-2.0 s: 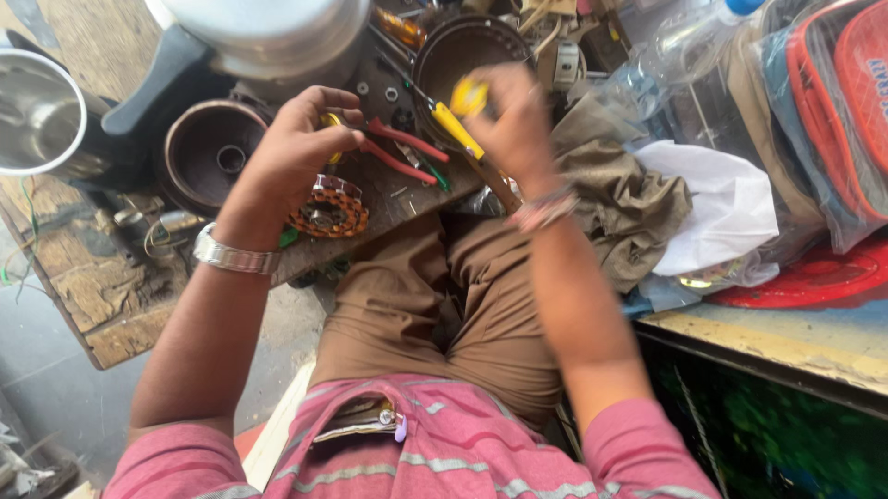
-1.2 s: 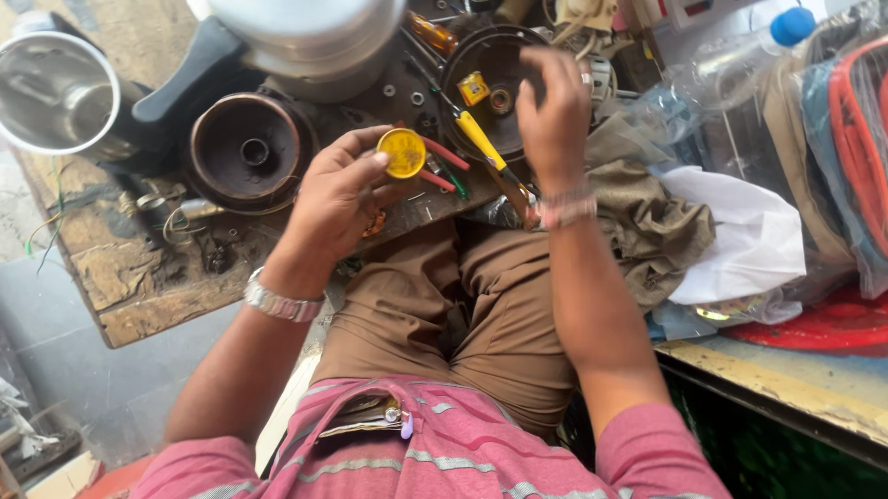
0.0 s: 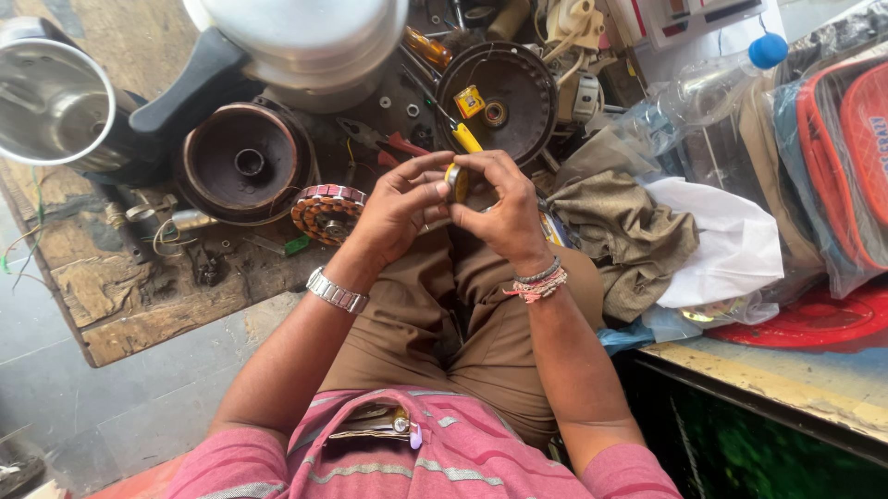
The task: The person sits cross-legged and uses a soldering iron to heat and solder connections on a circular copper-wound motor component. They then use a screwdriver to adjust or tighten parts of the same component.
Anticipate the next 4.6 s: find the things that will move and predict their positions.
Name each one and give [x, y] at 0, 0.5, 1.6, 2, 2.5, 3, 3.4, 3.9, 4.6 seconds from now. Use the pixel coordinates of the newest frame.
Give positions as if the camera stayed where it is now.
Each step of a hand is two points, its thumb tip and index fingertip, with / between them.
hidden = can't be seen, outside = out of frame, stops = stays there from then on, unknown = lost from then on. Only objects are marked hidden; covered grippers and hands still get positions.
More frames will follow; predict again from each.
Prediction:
yellow flux tin with brown paste: [454, 182] [456, 183] [456, 185] [455, 192] [462, 154] [505, 137] [512, 150] [506, 142] [506, 142]
round silver tin lid: [463, 183] [466, 185] [463, 182] [461, 183] [556, 130] [554, 128] [546, 114] [532, 114] [532, 114]
left hand: [442, 187]/[450, 158] [448, 192]/[455, 160] [445, 193]/[451, 150] [438, 183]/[449, 153] [429, 138]/[450, 126] [493, 137]/[493, 110] [484, 133]/[498, 117] [459, 224]/[466, 205] [461, 249]/[449, 247]
right hand: [456, 206]/[460, 160] [455, 209]/[466, 157] [441, 203]/[457, 155] [438, 210]/[454, 163] [570, 129]/[569, 110] [564, 142]/[574, 111] [537, 129]/[558, 87] [480, 194]/[486, 193] [474, 189]/[479, 192]

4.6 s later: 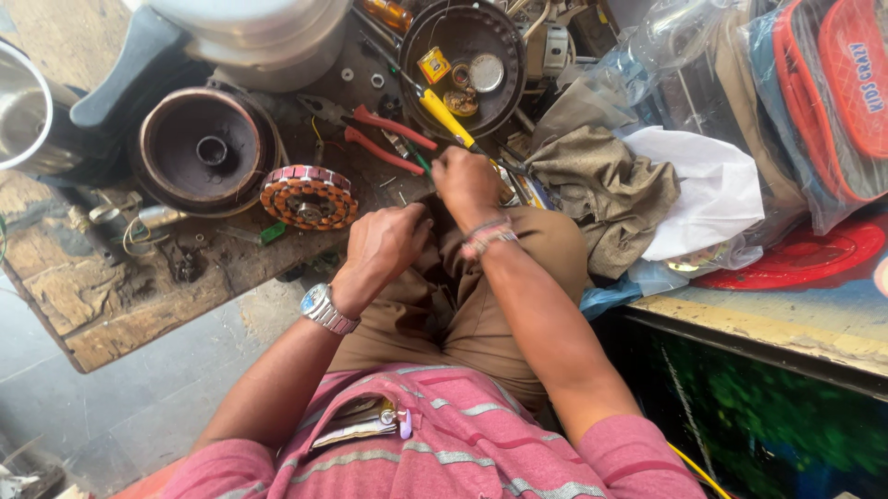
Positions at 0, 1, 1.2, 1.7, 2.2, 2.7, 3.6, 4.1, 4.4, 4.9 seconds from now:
round silver tin lid: [486, 72] [474, 70] [471, 72] [462, 72] [455, 81] [476, 86] [470, 94] [469, 86] [475, 83] [475, 83]
left hand: [429, 222]/[417, 222] [460, 140]/[451, 119] [458, 140]/[450, 119] [451, 144]/[444, 118] [452, 151]/[446, 161] [448, 133]/[439, 138] [442, 263]/[438, 262] [440, 272]/[437, 268] [427, 277]/[425, 271] [434, 278]/[433, 269]
right hand: [436, 159]/[443, 162] [493, 88]/[482, 77] [470, 102]/[473, 94] [470, 97]/[472, 95] [473, 103]/[467, 64] [470, 110]/[474, 102] [465, 118]/[464, 89] [461, 103]/[460, 91] [446, 145]/[451, 137] [429, 171]/[428, 157]

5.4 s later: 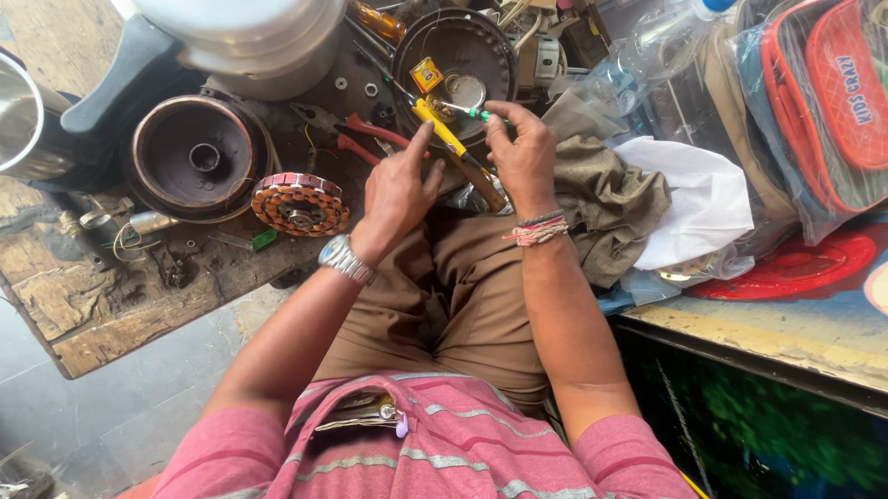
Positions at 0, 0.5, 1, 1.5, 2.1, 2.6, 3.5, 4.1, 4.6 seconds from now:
green-handled screwdriver: [477, 114] [475, 115] [471, 113] [475, 111] [516, 99] [469, 141] [381, 220] [354, 242] [372, 234]
left hand: [441, 165]/[428, 120] [444, 151]/[431, 95] [446, 144]/[438, 101] [443, 139]/[438, 103] [438, 152]/[422, 131] [266, 183]/[251, 165] [277, 245]/[269, 241] [301, 261]/[280, 253] [286, 248]/[260, 228]
right hand: [487, 117]/[488, 108] [479, 118]/[482, 108] [475, 116]/[478, 108] [481, 114]/[485, 106] [538, 97]/[530, 99] [490, 140]/[485, 138] [393, 230]/[389, 212] [361, 251]/[363, 235] [378, 247]/[380, 227]

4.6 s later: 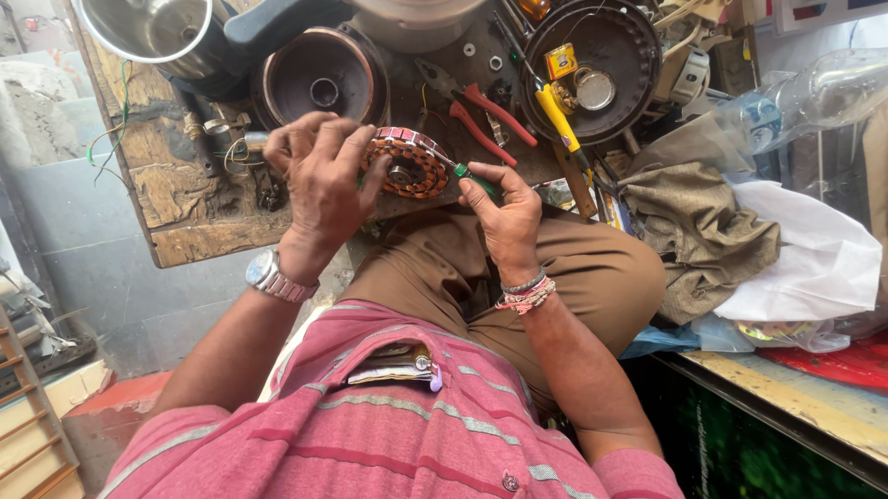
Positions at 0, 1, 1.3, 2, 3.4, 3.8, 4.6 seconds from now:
green-handled screwdriver: [462, 172] [435, 173] [431, 172] [430, 171] [433, 170] [425, 175] [426, 176]
left hand: [384, 156]/[368, 128] [383, 164]/[388, 157] stops
right hand: [464, 186]/[470, 167] [438, 184]/[444, 169] [435, 184]/[439, 168] [435, 184]/[439, 170] [437, 182]/[441, 166] [437, 179]/[432, 172] [432, 182]/[434, 168]

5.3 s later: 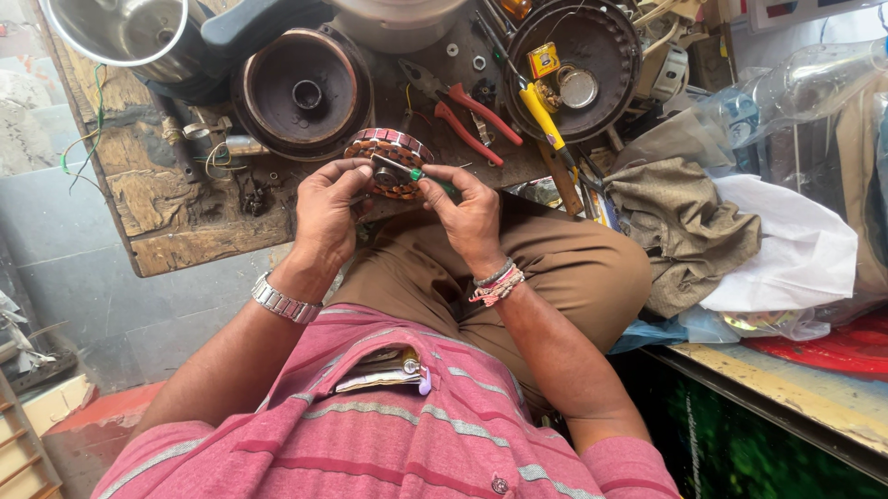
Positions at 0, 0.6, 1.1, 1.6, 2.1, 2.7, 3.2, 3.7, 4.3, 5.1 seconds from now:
green-handled screwdriver: [418, 173] [414, 178] [414, 181] [486, 155] [480, 159] [456, 173] [451, 178] [447, 179] [437, 185] [451, 156]
left hand: [365, 169]/[368, 163] [365, 170]/[368, 164] [364, 171]/[367, 165] [364, 182]/[366, 178] [349, 191]/[351, 185] [371, 166]/[357, 142] [366, 158]/[362, 143] [365, 162]/[366, 160] [363, 170]/[376, 170] [354, 200]/[331, 221]
right hand: [423, 182]/[426, 166] [421, 184]/[422, 170] [422, 188]/[421, 175] [486, 164]/[494, 159] [480, 172]/[487, 158] [460, 186]/[466, 170] [454, 188]/[461, 174] [451, 191]/[455, 176] [442, 197]/[447, 181] [445, 166]/[455, 154]

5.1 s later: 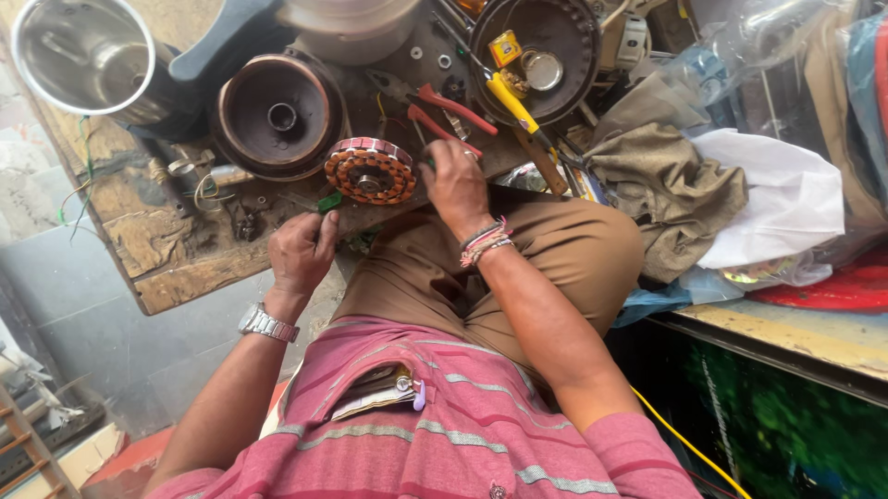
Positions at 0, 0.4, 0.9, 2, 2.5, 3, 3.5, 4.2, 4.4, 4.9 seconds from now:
yellow soldering iron: [504, 94] [504, 94] [510, 89] [850, 32] [506, 178] [789, 330] [669, 86] [620, 81] [616, 83] [613, 82]
left hand: [336, 214]/[317, 238] [345, 209]/[329, 215] [339, 204]/[326, 209] [390, 262]/[381, 260] [494, 173]/[515, 161] [509, 299]/[529, 265] [357, 235]/[350, 219] [305, 194]/[284, 174] [310, 196]/[280, 166] [308, 196]/[278, 167]
right hand: [423, 167]/[431, 153] [450, 146]/[458, 139] [556, 128]/[536, 136] outside/[860, 168] [598, 230]/[594, 212] [845, 336]/[809, 318] [686, 82]/[692, 76] [619, 85]/[632, 69] [615, 86]/[628, 69] [611, 88]/[624, 71]

